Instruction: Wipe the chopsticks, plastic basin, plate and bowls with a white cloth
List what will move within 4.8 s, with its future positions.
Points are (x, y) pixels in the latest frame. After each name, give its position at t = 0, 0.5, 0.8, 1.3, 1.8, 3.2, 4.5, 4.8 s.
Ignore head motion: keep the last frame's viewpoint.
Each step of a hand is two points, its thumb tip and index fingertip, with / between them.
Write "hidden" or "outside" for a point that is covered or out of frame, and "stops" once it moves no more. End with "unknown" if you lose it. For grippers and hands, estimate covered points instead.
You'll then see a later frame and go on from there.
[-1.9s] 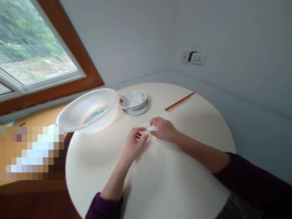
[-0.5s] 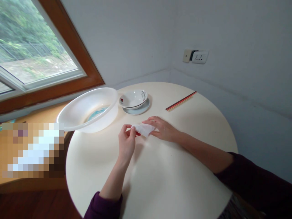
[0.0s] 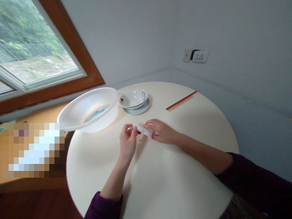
white cloth: (144, 131) (146, 128) (147, 129) (147, 129) (148, 128) (164, 119) (195, 115) (195, 115)
left hand: (137, 126)/(135, 128) (140, 127)/(138, 127) (140, 130)/(141, 128) (141, 133)/(145, 130) (142, 132)/(145, 131) (143, 133)/(144, 129) (138, 129)/(139, 130) (133, 130)/(134, 130)
right hand: (149, 134)/(141, 127) (148, 132)/(141, 129) (148, 129)/(147, 131) (148, 128)/(150, 129) (150, 122)/(151, 124) (163, 111)/(164, 116) (193, 104)/(194, 99) (164, 117)/(160, 114)

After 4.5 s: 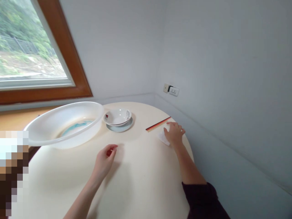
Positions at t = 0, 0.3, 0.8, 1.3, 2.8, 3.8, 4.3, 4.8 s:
left hand: (117, 148)/(118, 148) (111, 149)/(113, 148) (113, 153)/(113, 144) (118, 158)/(116, 146) (117, 156)/(117, 148) (119, 141)/(116, 133) stops
right hand: (166, 128)/(167, 124) (143, 138)/(139, 134) (129, 152)/(127, 142) (127, 155)/(127, 143) (127, 155)/(126, 144) (122, 129)/(122, 120) (116, 128)/(117, 117) (118, 128)/(119, 126)

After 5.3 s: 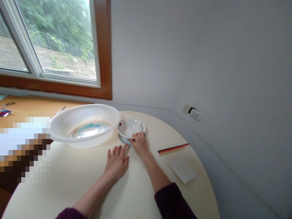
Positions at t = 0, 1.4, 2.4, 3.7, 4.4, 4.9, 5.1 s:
stack of white patterned bowls: (131, 128) (157, 124) (159, 127) stops
right hand: (128, 139)/(131, 139) (152, 131)/(154, 133) (155, 133)/(156, 135) (157, 134)/(158, 129) (173, 143)/(171, 143) (177, 155)/(173, 148) unknown

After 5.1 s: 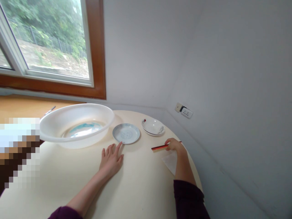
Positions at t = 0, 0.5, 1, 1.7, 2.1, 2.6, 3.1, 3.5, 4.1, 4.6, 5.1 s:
pale blue plate: (126, 133) (126, 133) (126, 133) (126, 133) (126, 133) (126, 133) (126, 133) (126, 133) (126, 133) (126, 141) (132, 147)
bunch of chopsticks: (164, 145) (159, 147) (155, 149) (153, 150) (153, 147) (154, 145) (155, 141) (155, 140) (152, 141) (148, 138) (145, 139)

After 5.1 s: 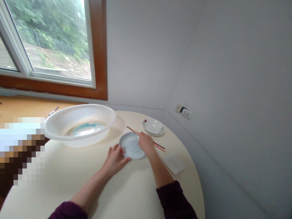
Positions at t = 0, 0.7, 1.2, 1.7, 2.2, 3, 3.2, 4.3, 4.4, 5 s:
white cloth: (174, 163) (174, 163) (174, 163) (174, 163) (174, 163) (174, 163) (174, 163) (175, 166) (171, 168) (125, 126)
pale blue plate: (133, 146) (133, 146) (133, 145) (129, 143) (130, 141) (131, 134) stops
bunch of chopsticks: (146, 139) (145, 141) (142, 142) (140, 143) (139, 143) (138, 135) stops
left hand: (129, 157)/(123, 155) (129, 157)/(124, 155) (128, 157)/(123, 153) (127, 154)/(121, 152) (126, 152)/(121, 148) (123, 150)/(120, 144) (122, 151)/(120, 145) (174, 179)/(173, 166) (173, 182)/(168, 166) (122, 131)/(123, 131)
right hand: (143, 138)/(141, 136) (140, 140)/(139, 137) (138, 140)/(137, 138) (138, 142)/(136, 141) (129, 155)/(128, 150) (131, 143)/(131, 141) (134, 139)/(133, 137) (230, 119)/(223, 122) (230, 120)/(224, 122) (230, 122)/(226, 124)

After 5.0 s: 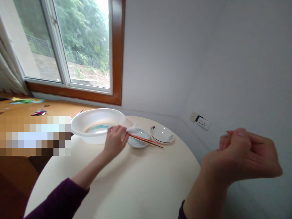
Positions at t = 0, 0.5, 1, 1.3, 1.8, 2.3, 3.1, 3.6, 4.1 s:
white cloth: (130, 129) (103, 127) stops
left hand: (127, 133)/(127, 133) (99, 106)/(94, 97) (106, 132)/(107, 114) (110, 174)/(116, 154) unknown
right hand: (233, 133)/(227, 134) (238, 137)/(234, 137) (232, 131)/(249, 137) (222, 129)/(238, 135) (163, 129)/(166, 135) (129, 178)/(126, 159) (132, 185)/(129, 170) stops

